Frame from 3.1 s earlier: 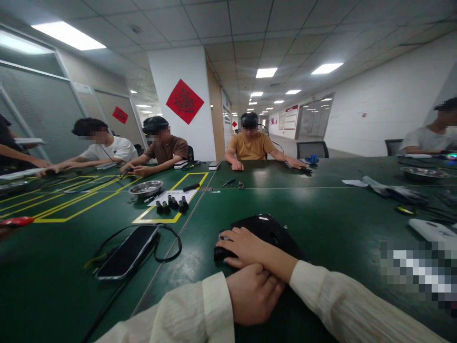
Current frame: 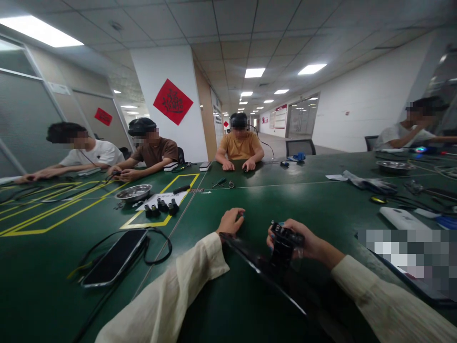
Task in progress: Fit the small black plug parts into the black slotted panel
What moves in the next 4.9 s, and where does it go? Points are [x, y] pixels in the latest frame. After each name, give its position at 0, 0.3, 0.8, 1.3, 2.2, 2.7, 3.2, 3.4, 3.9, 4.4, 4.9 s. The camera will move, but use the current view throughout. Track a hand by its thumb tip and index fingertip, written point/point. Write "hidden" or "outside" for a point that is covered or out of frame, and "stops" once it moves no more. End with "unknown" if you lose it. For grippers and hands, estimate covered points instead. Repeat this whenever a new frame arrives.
glossy black panel with hinged bracket: [275, 270] [273, 275] [273, 274] [276, 277] [268, 255] [265, 247] stops
left hand: [243, 217]/[245, 213] [275, 226]/[280, 216] [278, 235]/[286, 233] [275, 229]/[285, 231] [234, 223]/[227, 221] [238, 226]/[228, 219] [250, 236]/[233, 215] [252, 236]/[236, 216] [254, 238]/[243, 234] [254, 238]/[248, 239] [252, 240]/[247, 241]
right hand: [281, 225]/[274, 237] [282, 230]/[273, 243] [282, 230]/[275, 243] [285, 233]/[277, 246] unknown

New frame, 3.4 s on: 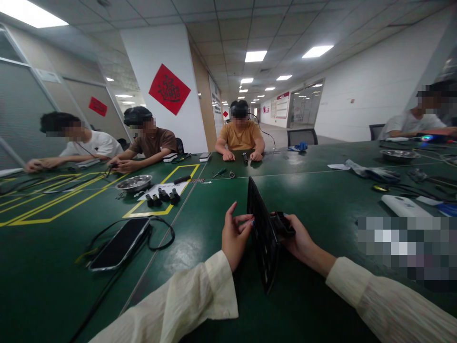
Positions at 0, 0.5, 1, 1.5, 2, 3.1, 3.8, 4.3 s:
left hand: [253, 223]/[236, 205] [254, 224]/[244, 221] [255, 225]/[249, 226] [252, 227]/[247, 228] [254, 225]/[251, 224] [254, 225]/[254, 241] stops

